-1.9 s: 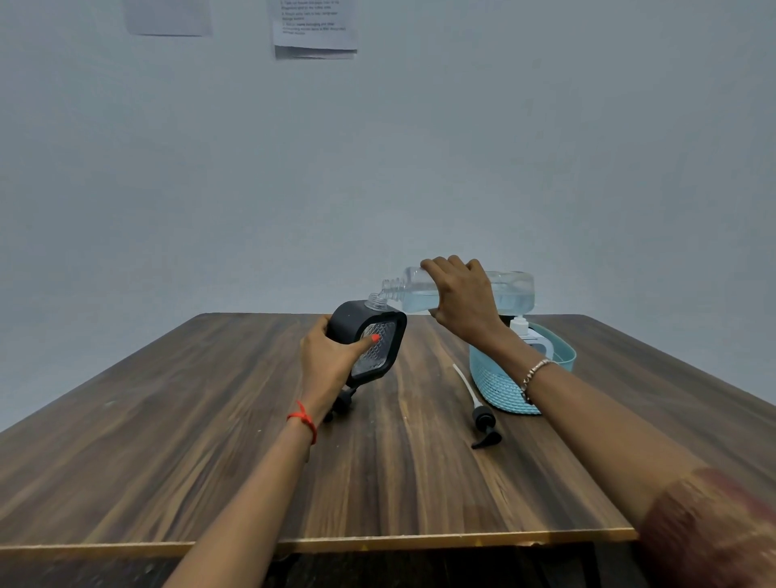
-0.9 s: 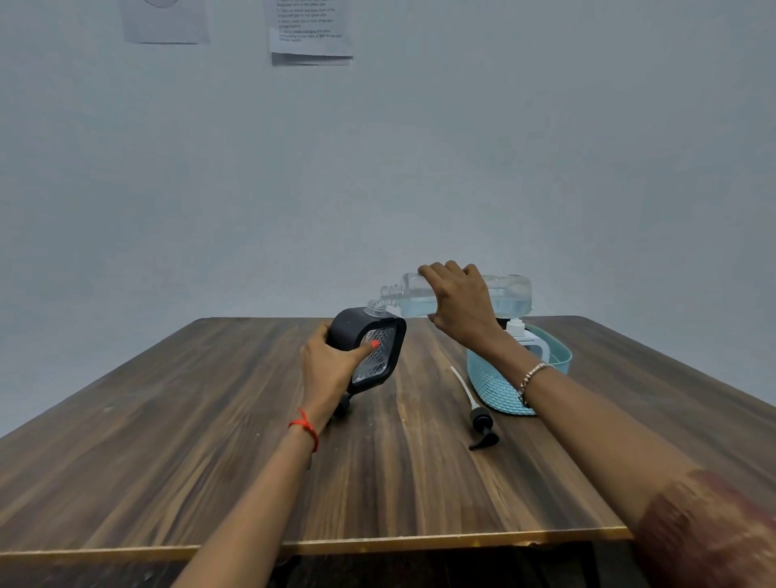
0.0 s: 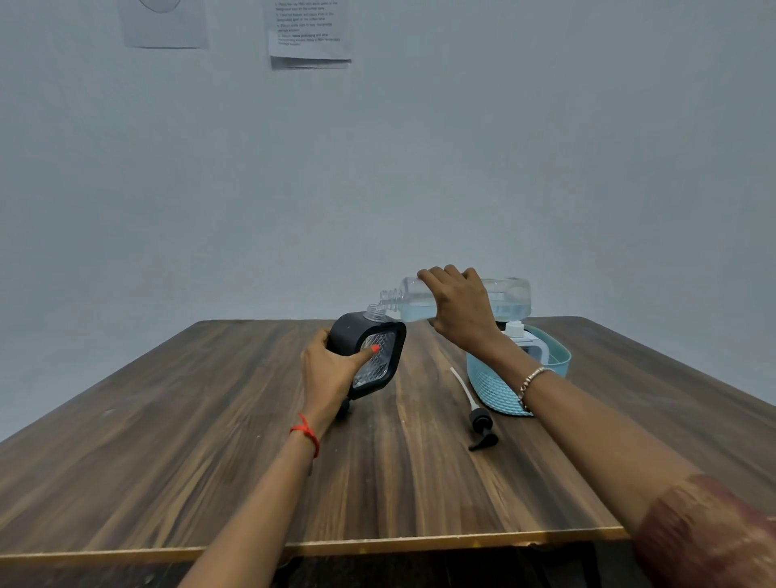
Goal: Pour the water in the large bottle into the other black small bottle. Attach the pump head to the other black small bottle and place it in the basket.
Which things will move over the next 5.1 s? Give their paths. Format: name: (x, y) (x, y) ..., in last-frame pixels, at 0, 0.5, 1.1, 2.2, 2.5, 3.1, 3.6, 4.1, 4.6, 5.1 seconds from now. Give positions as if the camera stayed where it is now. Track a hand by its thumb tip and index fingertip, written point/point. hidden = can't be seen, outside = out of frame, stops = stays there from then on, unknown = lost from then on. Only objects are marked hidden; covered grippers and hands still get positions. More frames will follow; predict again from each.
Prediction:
large clear plastic bottle: (462, 299) (460, 300) (457, 301) (414, 336) (407, 347) (413, 397) stops
small black square bottle: (367, 353) (366, 355) (364, 357) (347, 360) (341, 362) (321, 352) (309, 349) (306, 341) (351, 339) (377, 335)
black pump head with short tube: (343, 410) (343, 410) (343, 410) (343, 410) (343, 410) (343, 410) (331, 410) (350, 319) (372, 215) (374, 275)
left hand: (378, 349)/(350, 332) (377, 350)/(349, 333) (374, 353)/(347, 336) (353, 355)/(331, 337) (343, 356)/(323, 338) (319, 344)/(303, 326) (309, 340)/(290, 324) (304, 332)/(287, 318) (347, 331)/(334, 313) (371, 324)/(358, 307)
right hand: (444, 310)/(425, 279) (442, 308)/(422, 278) (439, 308)/(419, 280) (394, 325)/(415, 301) (393, 338)/(407, 311) (396, 325)/(392, 319) (342, 401)/(332, 396) (356, 333)/(351, 314) (375, 225)/(373, 215) (366, 288)/(375, 279)

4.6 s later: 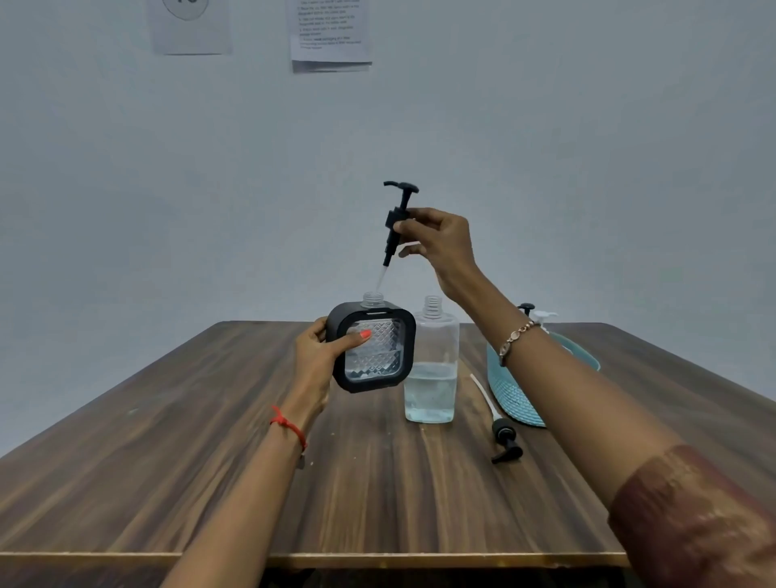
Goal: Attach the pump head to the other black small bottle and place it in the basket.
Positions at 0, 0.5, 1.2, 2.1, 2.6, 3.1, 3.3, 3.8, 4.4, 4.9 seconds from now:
small black square bottle: (371, 346) (399, 342) (406, 349) (407, 353) (407, 356) (414, 359) (416, 362) (455, 360) (485, 363) (525, 357)
black pump head with short tube: (396, 219) (398, 281) (409, 290) (407, 296) (412, 298) (416, 299) (418, 304) (457, 300) (493, 305) (530, 301)
left hand: (367, 337)/(355, 318) (393, 331)/(379, 312) (400, 338)/(388, 319) (402, 342)/(391, 325) (407, 345)/(393, 327) (413, 348)/(399, 331) (415, 350)/(400, 332) (451, 347)/(440, 332) (485, 351)/(471, 334) (522, 343)/(507, 327)
right hand: (398, 229)/(396, 219) (388, 294)/(397, 285) (397, 298)/(402, 290) (398, 303)/(397, 297) (387, 307)/(407, 319) (393, 306)/(409, 312) (414, 311)/(409, 301) (441, 304)/(453, 296) (482, 309)/(486, 297) (527, 309)/(539, 295)

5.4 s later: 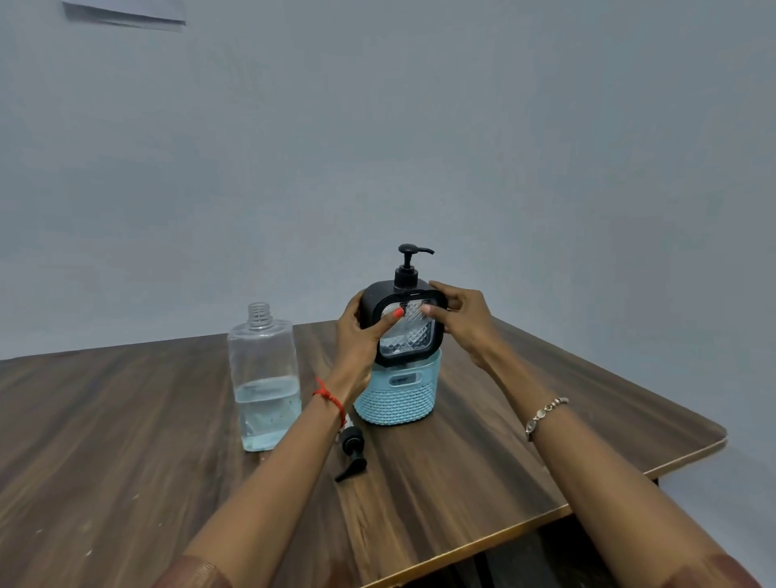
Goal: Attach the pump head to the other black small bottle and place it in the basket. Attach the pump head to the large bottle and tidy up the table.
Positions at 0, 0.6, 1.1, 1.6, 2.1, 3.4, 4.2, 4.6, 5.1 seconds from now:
small black square bottle: (403, 323) (400, 338) (399, 353) (399, 357) (397, 358) (380, 364) stops
black pump head with short tube: (406, 274) (400, 297) (397, 330) (396, 338) stops
black pump head with long tube: (352, 440) (352, 440) (352, 440) (352, 440) (352, 440) (352, 440) (343, 199) (295, 167) (259, 274)
left hand: (402, 309)/(386, 291) (397, 327)/(384, 306) (390, 360)/(390, 346) (382, 367)/(381, 370) (379, 364)/(389, 361) (304, 344)/(296, 324) (270, 352)/(223, 323) (273, 344)/(229, 315) (274, 342)/(235, 317)
right hand: (422, 311)/(431, 285) (418, 328)/(425, 306) (416, 356)/(422, 343) (416, 360)/(418, 348) (426, 352)/(423, 348) (373, 402)/(333, 391) (323, 201)/(327, 194) (276, 170)/(281, 164) (243, 286)/(262, 291)

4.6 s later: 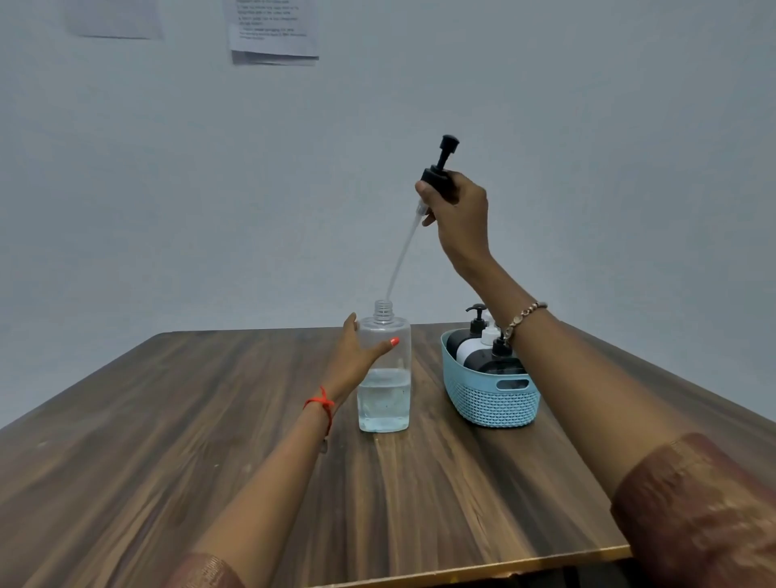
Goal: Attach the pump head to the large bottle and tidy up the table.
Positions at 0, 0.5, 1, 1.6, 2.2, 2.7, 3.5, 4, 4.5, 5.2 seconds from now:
black pump head with long tube: (438, 183) (390, 275) (384, 298) (382, 300) stops
right hand: (423, 185)/(424, 180) (377, 284)/(389, 290) (364, 308)/(378, 314) (375, 305)/(381, 297) (365, 307)/(383, 297) (376, 306)/(373, 299) (370, 310)/(373, 303) (367, 307)/(373, 304) (378, 271)/(378, 273) (382, 296)/(393, 300)

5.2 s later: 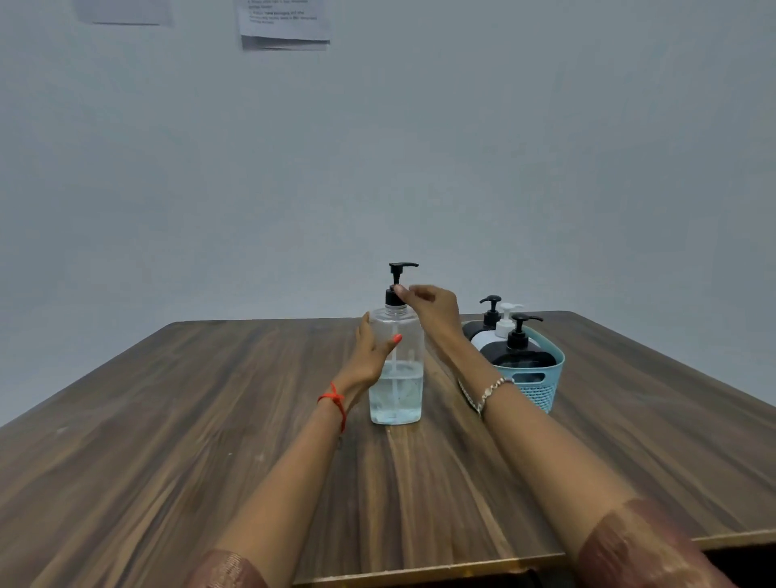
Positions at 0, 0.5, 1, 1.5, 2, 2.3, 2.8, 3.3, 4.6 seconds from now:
large clear plastic bottle: (396, 364) (396, 364) (404, 331) (487, 210) (511, 261) (506, 285) (501, 295) stops
small black square bottle: (519, 356) (519, 356) (519, 356) (519, 356) (519, 356) (519, 356) (519, 356) (519, 356) (399, 372)
black pump head with short tube: (518, 337) (518, 337) (518, 337) (518, 337) (518, 337) (518, 337) (518, 337) (518, 337) (397, 349)
black pump head with long tube: (395, 295) (396, 296) (405, 260) (487, 131) (510, 216) (509, 246) (503, 256) stops
light blue woven plastic basket: (515, 381) (515, 381) (515, 381) (515, 381) (515, 381) (515, 381) (515, 381) (515, 381) (396, 400)
left hand: (403, 332)/(375, 309) (378, 387)/(386, 380) (387, 353)/(392, 342) (471, 232)/(471, 223) (493, 266)/(500, 272) (491, 287)/(498, 291) (489, 298)/(495, 305) (457, 316)/(470, 334) (354, 378)/(379, 377)
right hand: (395, 286)/(406, 290) (411, 375)/(411, 358) (416, 353)/(413, 336) (501, 228)/(502, 203) (519, 275)/(522, 255) (517, 295)/(519, 280) (510, 310)/(518, 296) (527, 315)/(513, 328) (429, 365)/(426, 366)

